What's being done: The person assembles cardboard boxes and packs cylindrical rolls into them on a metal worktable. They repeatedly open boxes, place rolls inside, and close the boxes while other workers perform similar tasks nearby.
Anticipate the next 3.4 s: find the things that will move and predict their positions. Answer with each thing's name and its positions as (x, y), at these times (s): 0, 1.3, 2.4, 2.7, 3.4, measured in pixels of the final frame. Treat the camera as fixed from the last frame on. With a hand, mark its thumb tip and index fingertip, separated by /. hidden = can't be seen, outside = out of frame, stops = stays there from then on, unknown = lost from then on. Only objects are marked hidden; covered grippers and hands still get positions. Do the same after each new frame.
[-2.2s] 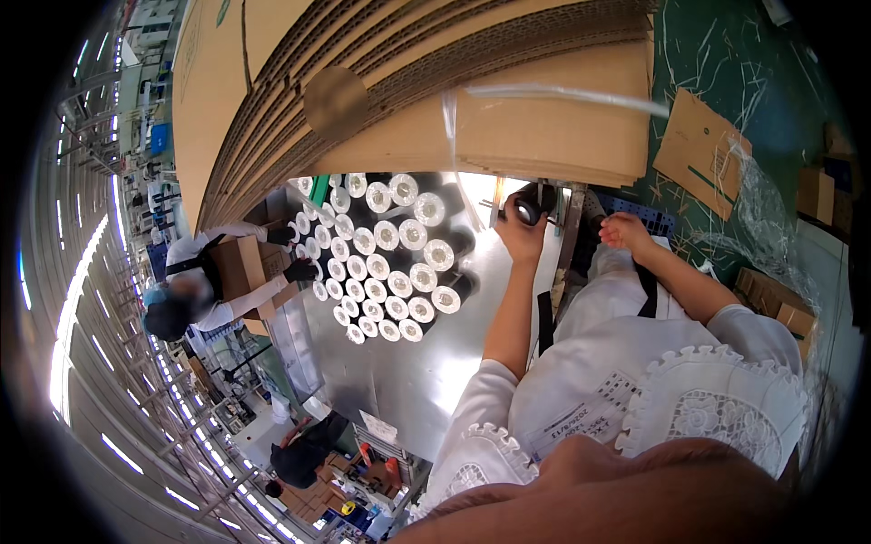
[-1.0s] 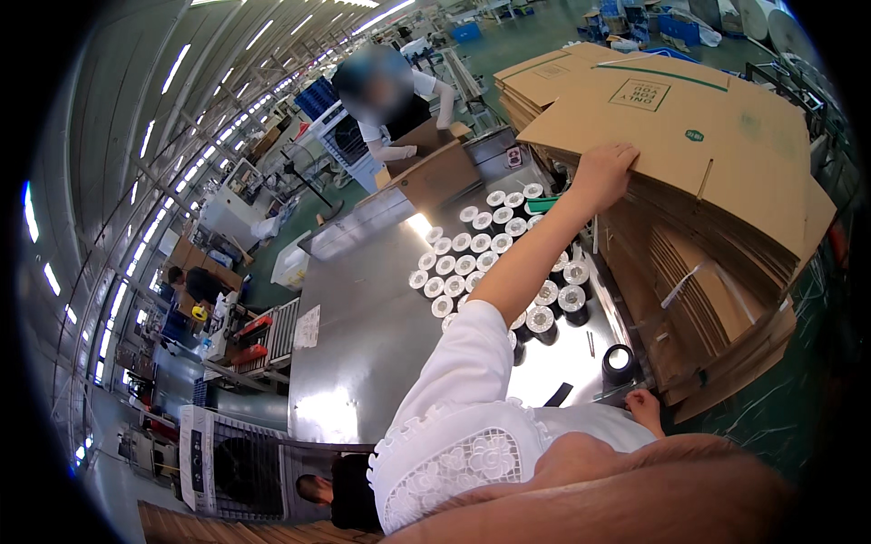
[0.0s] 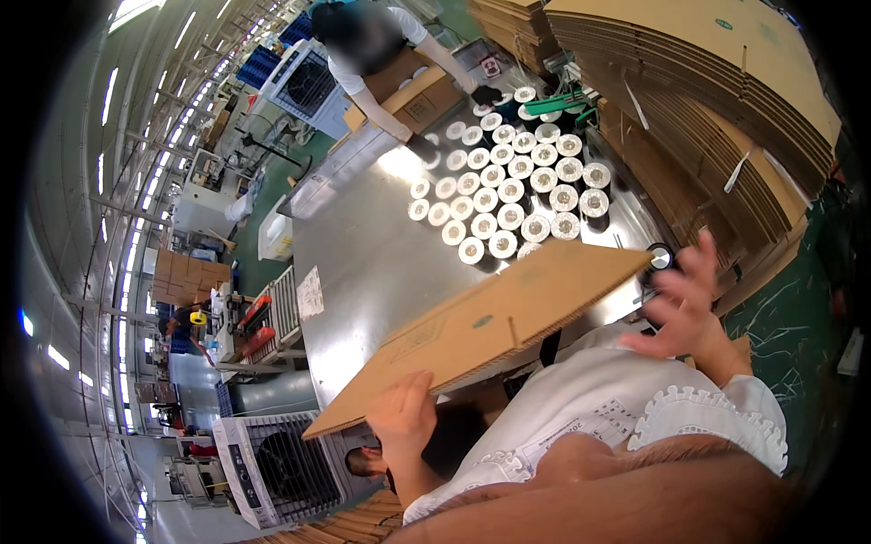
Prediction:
brown cardboard box: (476, 326) (468, 283) (478, 286) (480, 289) (481, 264)
left hand: (420, 388)/(427, 375) (419, 293)/(404, 285) (401, 308)/(383, 276) (399, 314)/(393, 305) (480, 308)/(473, 309)
right hand: (636, 320)/(648, 288) (587, 241)/(583, 229) (589, 227)/(587, 199) (603, 225)/(628, 221) (531, 255)/(548, 254)

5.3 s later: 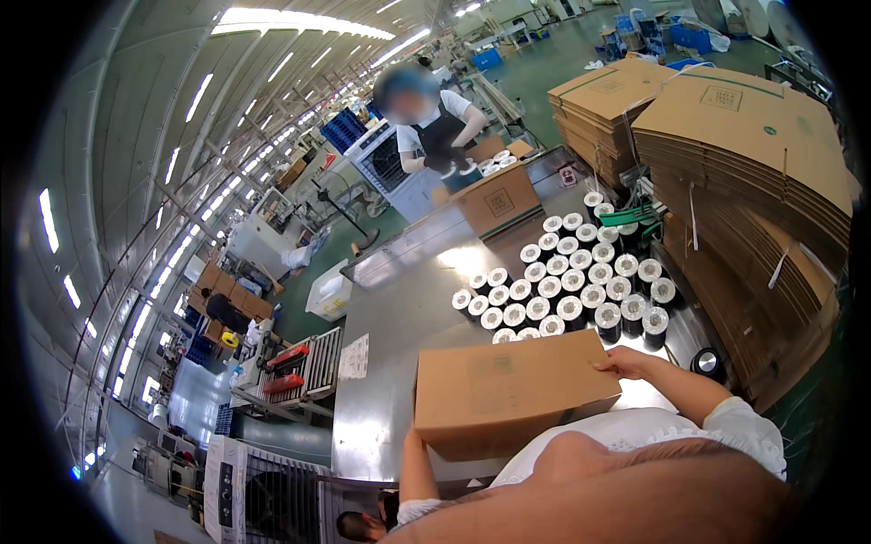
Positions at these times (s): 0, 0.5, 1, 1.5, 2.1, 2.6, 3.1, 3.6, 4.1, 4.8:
brown cardboard box: (514, 392) (564, 370) (596, 366) (594, 369) (595, 379) (581, 402) (584, 396) (558, 390) stops
pair of blue-wrapped white rolls: hidden hidden (513, 342) (513, 342) (513, 342) (513, 342) (513, 342) (512, 350) (527, 359) (521, 414)
pair of blue-wrapped white rolls: hidden hidden hidden hidden (645, 290) (645, 290) (645, 290) (662, 314) (642, 245) (545, 436)
left hand: (422, 391)/(442, 391) (475, 415)/(481, 414) (523, 391)/(516, 390) (501, 378)/(504, 384) (529, 412)/(526, 409) (561, 350)/(544, 357) (532, 359)/(518, 350) (521, 351)/(508, 350) (507, 357)/(513, 359) (549, 383)/(553, 385)
right hand: (596, 365)/(592, 365) (530, 358)/(531, 342) (526, 434)/(524, 427) (674, 344)/(673, 330) (655, 359)/(666, 351) (662, 385)/(666, 378) (662, 356)/(670, 344) (671, 337)/(669, 308) (665, 288)/(658, 257) (543, 449)/(539, 427)

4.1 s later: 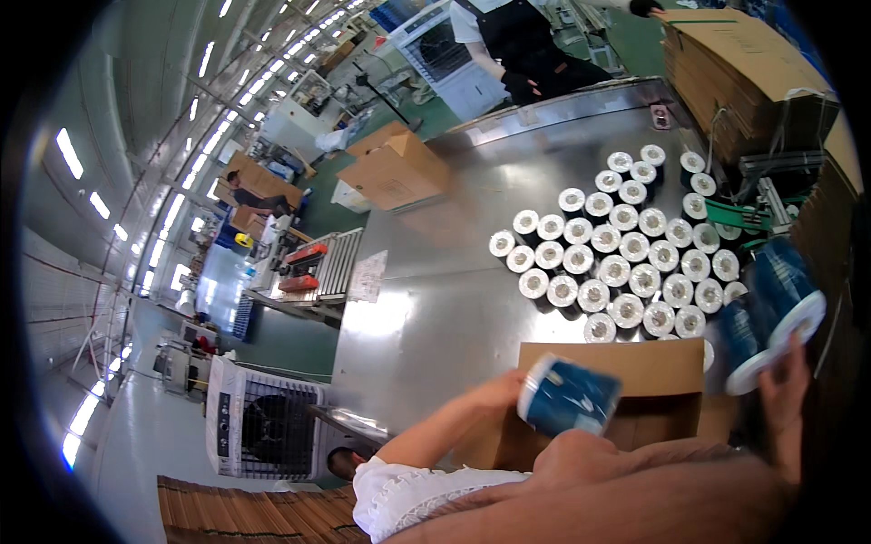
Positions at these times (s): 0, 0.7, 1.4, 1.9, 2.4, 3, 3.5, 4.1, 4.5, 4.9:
pair of blue-wrapped white rolls: (569, 397) (538, 427) (538, 427) (538, 427) (538, 427) (538, 427) hidden hidden hidden hidden
pair of blue-wrapped white rolls: (769, 316) (555, 448) (569, 429) (569, 429) (569, 429) (569, 429) (569, 429) (569, 429) hidden hidden
pair of blue-wrapped white rolls: (612, 320) (612, 320) (595, 313) (576, 347) (604, 433) (599, 426) stops
pair of blue-wrapped white rolls: hidden (695, 342) (689, 347) (770, 321) (641, 453) (634, 429) stops
pair of blue-wrapped white rolls: hidden hidden (633, 324) (633, 324) (633, 324) (622, 337) (611, 336) (512, 433) (515, 420) (515, 420)
pair of blue-wrapped white rolls: hidden hidden hidden hidden hidden (662, 343) (660, 346) (605, 439) (549, 431) (554, 428)
left hand: (545, 382)/(551, 381) (583, 421)/(586, 421) (587, 332)/(594, 320) (544, 348)/(553, 333) (607, 439)/(612, 431) (629, 360)/(626, 337) (620, 343)/(612, 332) (518, 440)/(520, 427) (552, 370)/(555, 358) (559, 300)/(549, 281)
right hand: (759, 377)/(775, 339) (548, 459)/(553, 430) (685, 344)/(688, 339) (774, 361)/(789, 319) (638, 473)/(644, 442) (674, 367)/(678, 333) (668, 363)/(663, 336) (630, 464)/(618, 428) (549, 451)/(552, 425) (714, 356)/(728, 335)

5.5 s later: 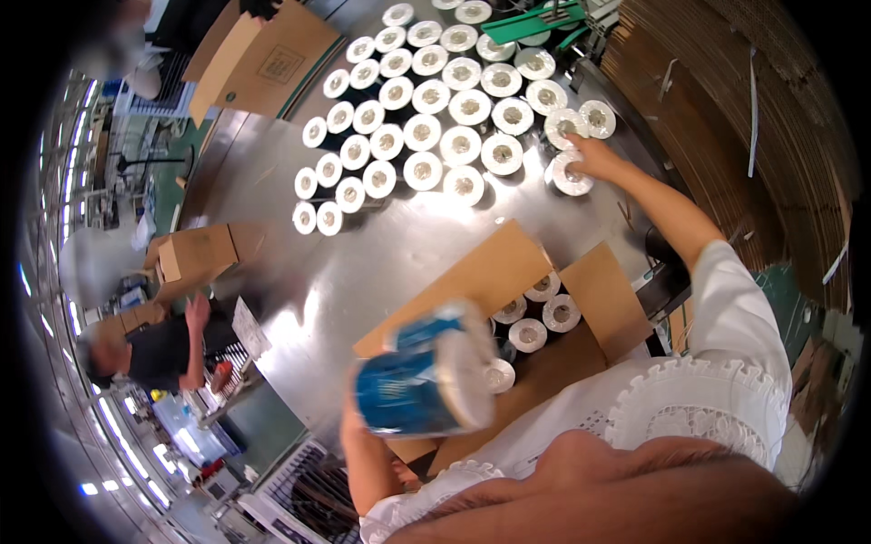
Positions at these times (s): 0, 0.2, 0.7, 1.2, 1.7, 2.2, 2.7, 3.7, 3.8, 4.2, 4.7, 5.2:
brown cardboard box: (510, 333) (510, 333) (510, 333) (510, 333) (510, 333) (510, 333) (510, 333) (510, 333) (510, 333) (510, 333) (476, 355) (465, 342)
pair of blue-wrapped white rolls: (422, 378) (537, 352) (512, 342) (510, 339) (510, 339) (510, 339) (510, 339) (510, 339) (510, 339) hidden hidden hidden
pair of blue-wrapped white rolls: (569, 150) (582, 141) (550, 331) (549, 319) (549, 319) (549, 319) (549, 319) (549, 319) (549, 319) hidden hidden hidden
pair of blue-wrapped white rolls: (444, 178) (444, 178) (444, 178) (453, 205) (411, 231) (425, 411) (424, 404) (424, 404) (424, 404) (424, 404) (424, 404) hidden
pair of blue-wrapped white rolls: (508, 136) (508, 136) (508, 136) (516, 147) (532, 152) (507, 391) (461, 385) (461, 385) (461, 385) (461, 385) (461, 385) hidden
pair of blue-wrapped white rolls: hidden hidden hidden hidden hidden hidden hidden (426, 236) (409, 328) (498, 359) (449, 378) (449, 378)
pair of blue-wrapped white rolls: hidden hidden hidden hidden hidden (560, 142) (560, 142) (601, 181) (618, 167) (563, 364) (492, 337) (492, 337)
left hand: (381, 360)/(390, 344) (516, 366)/(514, 349) (523, 360)/(524, 342) (470, 215)/(454, 198) (398, 250)/(394, 245) (437, 421)/(432, 405) (424, 280)/(422, 258) (400, 258)/(397, 234) (384, 327)/(397, 308) (511, 367)/(506, 356) (400, 401)/(368, 394) (434, 372)/(423, 362)
right hand: (573, 166)/(565, 132) (608, 182)/(598, 132) (562, 351)/(562, 331) (519, 174)/(527, 138) (551, 169)/(543, 131) (536, 400)/(509, 370) (521, 253)/(519, 228) (609, 199)/(611, 164) (628, 197)/(631, 155) (579, 377)/(561, 335) (591, 263)/(603, 236) (515, 307)/(514, 290)

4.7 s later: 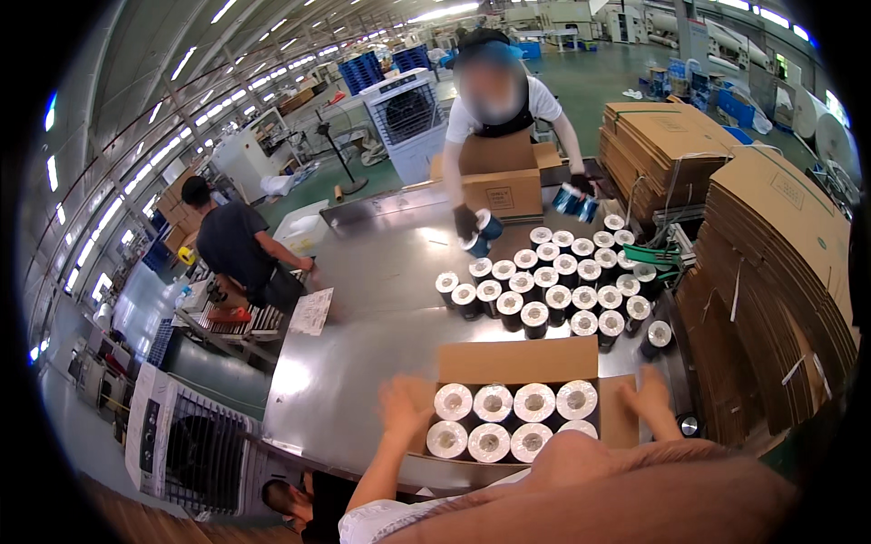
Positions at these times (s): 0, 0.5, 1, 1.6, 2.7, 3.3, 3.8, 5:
brown cardboard box: (517, 408) (514, 399) (514, 396) (420, 399) (311, 326) stops
brown cardboard box: (789, 211) (789, 211) hidden hidden (813, 227) (824, 235) (823, 233) (524, 464)
left hand: (432, 409)/(414, 387) (475, 407)/(469, 399) (518, 347)/(504, 337) (488, 429)/(471, 396) (485, 450)/(481, 431) (522, 441)/(522, 421) (583, 448)/(592, 429) (416, 396)/(435, 394)
right hand: (621, 389)/(634, 378) (559, 397)/(561, 392) (582, 422)/(600, 402) (542, 430)/(537, 428) (709, 196)/(709, 173) (771, 272)/(776, 237) (759, 235)/(766, 213) (617, 425)/(636, 413)

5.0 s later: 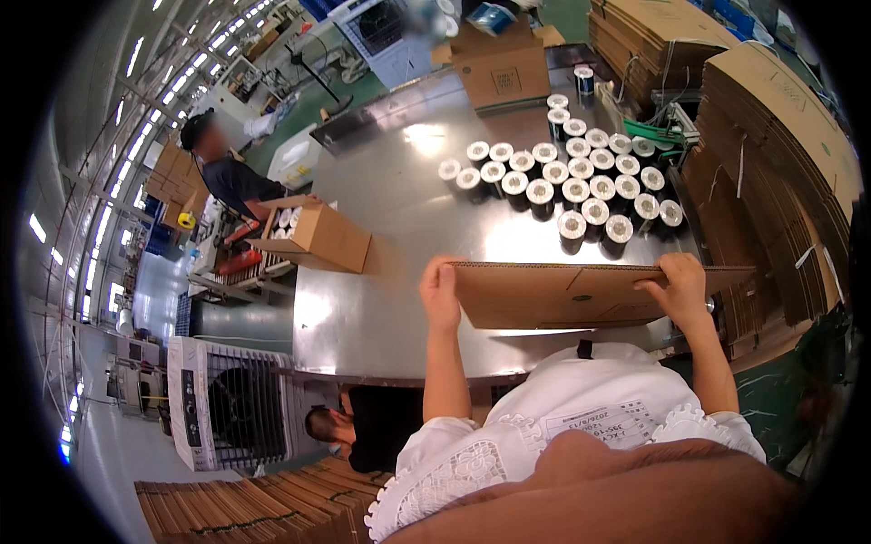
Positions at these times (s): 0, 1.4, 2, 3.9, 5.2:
brown cardboard box: (572, 291) (563, 293) (568, 292) (502, 291) (595, 275)
left hand: (441, 265)/(459, 263) (488, 306)/(483, 285) (518, 304)/(519, 309) (410, 275)/(405, 256) (511, 291)/(502, 266)
right hand: (643, 284)/(661, 269) (653, 259)/(666, 261) (625, 323)/(658, 331) (575, 297)/(585, 280) (615, 259)/(622, 232)

